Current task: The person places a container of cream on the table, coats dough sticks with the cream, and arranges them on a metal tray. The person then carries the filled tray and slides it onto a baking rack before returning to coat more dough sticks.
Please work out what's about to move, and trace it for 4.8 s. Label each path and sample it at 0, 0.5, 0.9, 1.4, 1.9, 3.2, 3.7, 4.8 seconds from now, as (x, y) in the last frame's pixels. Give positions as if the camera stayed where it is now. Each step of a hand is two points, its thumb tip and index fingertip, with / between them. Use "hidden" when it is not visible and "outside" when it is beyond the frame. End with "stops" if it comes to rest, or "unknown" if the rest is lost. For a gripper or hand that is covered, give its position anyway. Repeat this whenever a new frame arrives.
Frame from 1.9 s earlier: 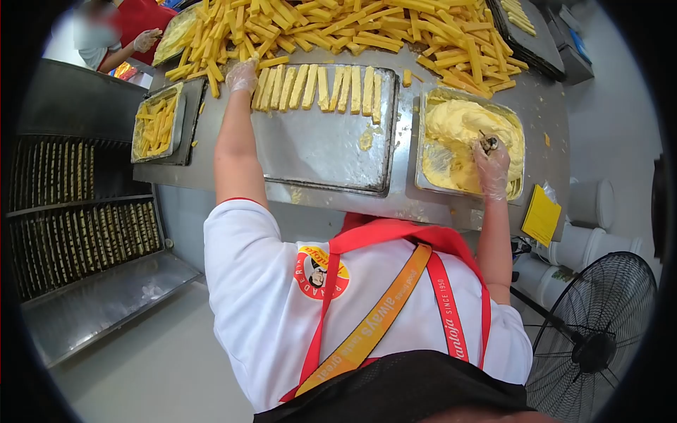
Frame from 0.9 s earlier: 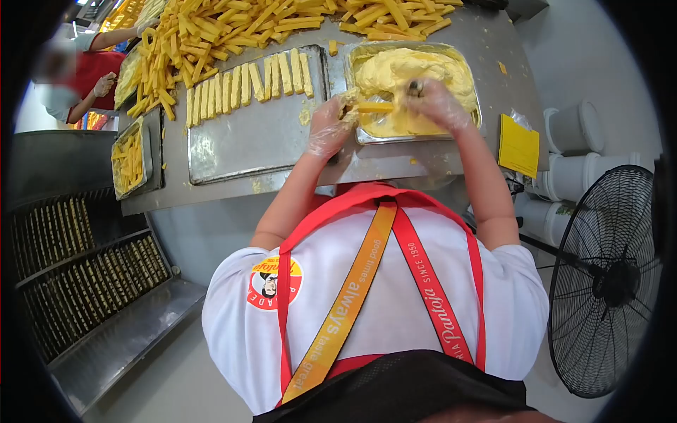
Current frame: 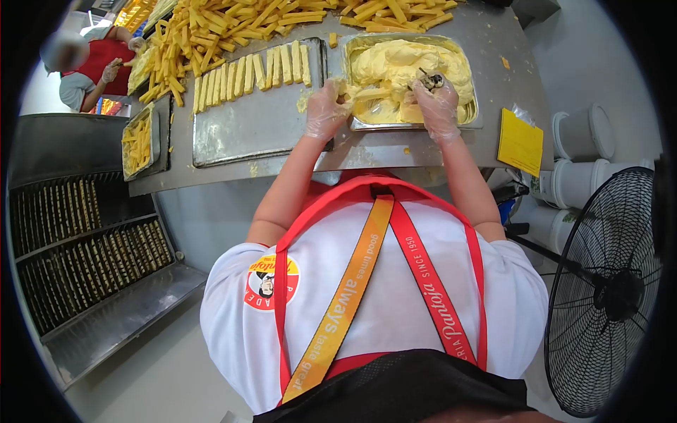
metal-handled cream spreader: (431, 81) (420, 67) (428, 81) (422, 89) (395, 94) (409, 62) (384, 100) (393, 96)
yellow dough stick: (369, 93) (371, 85) (308, 59) stops
yellow dough stick: hidden hidden hidden hidden hidden (329, 40) (333, 50) (361, 80)
left hand: (351, 98)/(343, 89) (349, 106)/(350, 96) (307, 83)/(302, 82) (320, 82)/(305, 81) (298, 84)/(287, 75) (292, 22)/(287, 16) (319, 37)/(324, 33) (338, 81)/(341, 74)
right hand: (413, 82)/(416, 75) (405, 69)/(406, 68) (413, 84)/(419, 82) (408, 91)/(415, 89) (384, 97)/(389, 91) (396, 66)/(399, 58) (375, 103)/(375, 95) (388, 102)/(388, 95)

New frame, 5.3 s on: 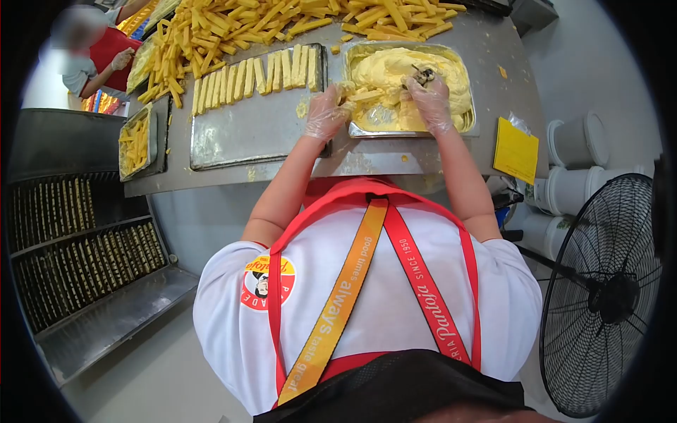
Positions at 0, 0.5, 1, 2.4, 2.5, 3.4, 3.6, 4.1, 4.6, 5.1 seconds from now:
metal-handled cream spreader: (423, 76) (421, 83) (435, 85) (398, 78) (401, 75) (427, 79) (429, 83) (428, 82) (433, 85) (412, 104)
yellow dough stick: (365, 96) (366, 94) (210, 124) (194, 143) stops
yellow dough stick: hidden hidden hidden (315, 22) (310, 16) (372, 97) (373, 98) (372, 92) (209, 132) (204, 140)
left hand: (352, 102)/(346, 89) (354, 102)/(348, 96) (211, 139)/(207, 142) (303, 29)/(299, 21) (302, 26)/(294, 20) (356, 101)/(349, 90) (355, 101)/(347, 90) (357, 100)/(351, 93) (209, 145)/(205, 147) (211, 157)/(200, 157)
right hand: (406, 81)/(407, 76) (405, 81)/(405, 76) (420, 87)/(424, 84) (383, 86)/(385, 80) (388, 80)/(392, 71) (410, 82)/(410, 78) (412, 83)/(413, 74) (409, 83)/(409, 81) (416, 86)/(420, 84) (396, 104)/(400, 98)

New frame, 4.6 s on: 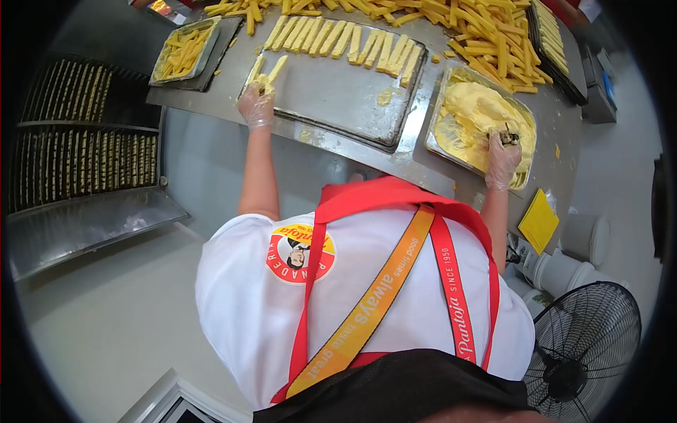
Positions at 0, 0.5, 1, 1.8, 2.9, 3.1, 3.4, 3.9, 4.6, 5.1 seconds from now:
metal-handled cream spreader: (508, 137) (487, 145) (478, 125) (500, 124) (504, 139) (506, 140) (506, 145) (489, 141) (479, 124) (475, 137)
yellow dough stick: (274, 72) (261, 77) stops
yellow dough stick: hidden hidden (451, 43) (471, 85) (453, 121) (452, 122) (362, 74) (267, 80) stops
yellow dough stick: hidden hidden hidden (483, 76) (483, 76) (483, 76) (483, 76) (483, 76) (479, 79) (461, 84)
left hand: (269, 84)/(263, 84) (260, 97)/(248, 92) (447, 49)/(443, 36) (449, 83)/(450, 73) (441, 116)/(434, 103) (435, 118)/(430, 109) (345, 91)/(340, 83) (261, 98)/(250, 95) (487, 74)/(476, 48) (473, 67)/(470, 49)
right hand: (494, 130)/(497, 131) (474, 138)/(478, 134) (464, 127)/(465, 123) (483, 125)/(487, 121) (492, 133)/(496, 128) (492, 132)/(493, 130) (493, 136)/(495, 135) (477, 133)/(481, 131) (470, 123)/(472, 116) (465, 140)/(465, 136)

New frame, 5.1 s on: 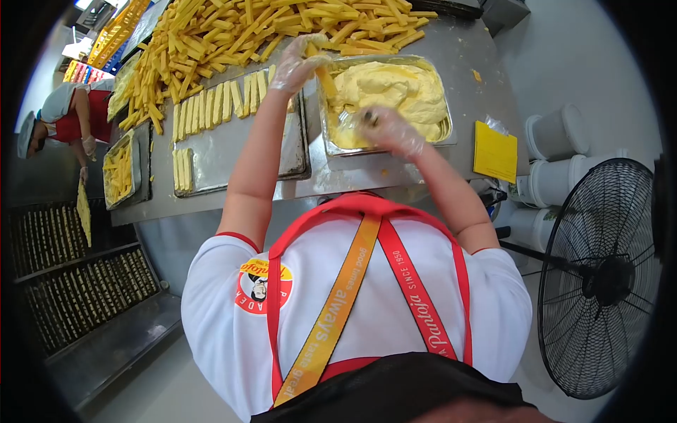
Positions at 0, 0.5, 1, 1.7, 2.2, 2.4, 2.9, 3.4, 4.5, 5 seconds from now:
metal-handled cream spreader: (369, 117) (394, 97) (398, 97) (396, 86) (399, 84) (401, 93) (400, 92) (387, 91) (378, 86) (377, 115)
yellow dough stick: (326, 80) (343, 119) (345, 121) (349, 115) (342, 125) (342, 126) (194, 164) hidden (195, 166) (195, 166)
yellow dough stick: hidden hidden hidden hidden hidden hidden hidden hidden (244, 36) (337, 118)
left hand: (330, 58)/(321, 43) (332, 130)/(326, 111) (333, 127)/(324, 111) (332, 131)/(331, 122) (329, 136)/(321, 128) (329, 140)/(322, 138) (199, 176)/(194, 177) (207, 146)/(191, 147) (246, 37)/(237, 29) (317, 119)/(315, 107)
right hand: (361, 127)/(361, 123) (382, 98)/(385, 93) (380, 100)/(378, 98) (379, 89)/(375, 88) (380, 88)/(384, 88) (381, 96)/(380, 95) (382, 93)/(385, 91) (367, 103)/(367, 98) (360, 94)/(366, 88) (367, 121)/(370, 114)

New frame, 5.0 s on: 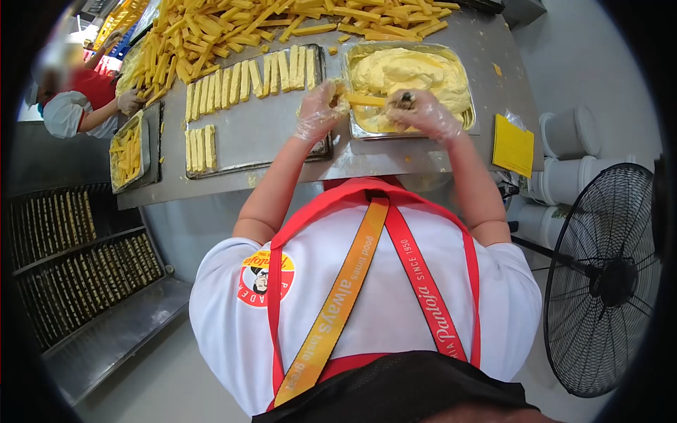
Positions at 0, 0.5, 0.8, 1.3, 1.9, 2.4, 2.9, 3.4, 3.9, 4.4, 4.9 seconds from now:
metal-handled cream spreader: (404, 100) (430, 83) (426, 84) (433, 95) (432, 89) (422, 100) (400, 100) (403, 74) (385, 102) (425, 79) (426, 80)
yellow dough stick: (365, 100) (372, 101) (370, 102) (369, 97) (217, 143) stops
yellow dough stick: (314, 30) (314, 30) (314, 30) (314, 30) (314, 30) (314, 30) (314, 30) (320, 28) (351, 69) (371, 99) (370, 99)
left hand: (343, 101)/(341, 89) (356, 105)/(347, 98) (355, 107)/(347, 96) (354, 107)/(340, 100) (218, 155)/(212, 161) (217, 162)/(205, 174) (265, 35)/(270, 20) (300, 32)/(301, 28) (332, 71)/(334, 64) (357, 105)/(349, 89) (355, 102)/(345, 86)
right hand: (394, 106)/(397, 99) (410, 86)/(412, 81) (409, 86)/(408, 85) (415, 88)/(417, 82) (415, 86)/(417, 83) (401, 100)/(404, 92) (390, 101)/(392, 96) (386, 77)/(389, 72) (379, 101)/(382, 92) (408, 80)/(405, 76) (410, 80)/(410, 76)

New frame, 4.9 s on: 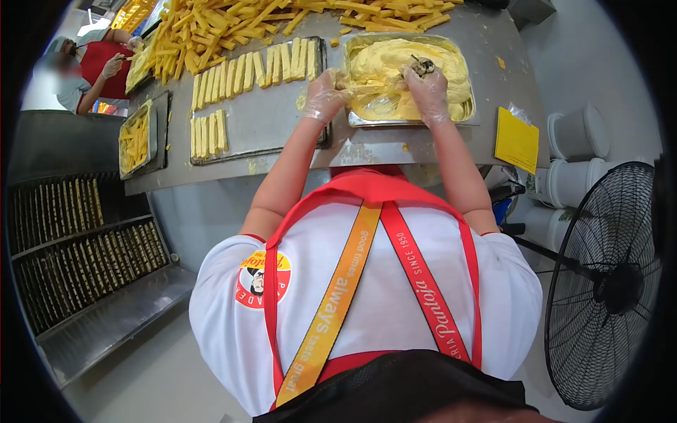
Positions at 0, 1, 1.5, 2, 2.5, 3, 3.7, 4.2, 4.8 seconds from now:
metal-handled cream spreader: (422, 68) (417, 81) (386, 98) (405, 64) (385, 91) (422, 70) (420, 76) (422, 79) (410, 73)
yellow dough stick: (367, 88) (235, 121) (226, 125) (226, 125) (226, 125) (226, 125) (226, 125) (226, 125) hidden
yellow dough stick: hidden hidden hidden (296, 21) (313, 20) (371, 87) (366, 90) (235, 125) hidden
left hand: (352, 91)/(342, 75) (238, 133)/(233, 134) (233, 124)/(213, 126) (288, 33)/(284, 28) (297, 31)/(295, 19) (353, 93)/(345, 77) (352, 91)/(343, 88) (237, 142)/(231, 141) (233, 93)/(220, 87)
right hand: (405, 68)/(406, 65) (399, 80)/(405, 80) (375, 97)/(377, 93) (393, 70)/(395, 66) (373, 93)/(373, 84) (403, 71)/(404, 68) (400, 75)/(403, 74) (403, 77)/(409, 69) (393, 76)/(397, 71)

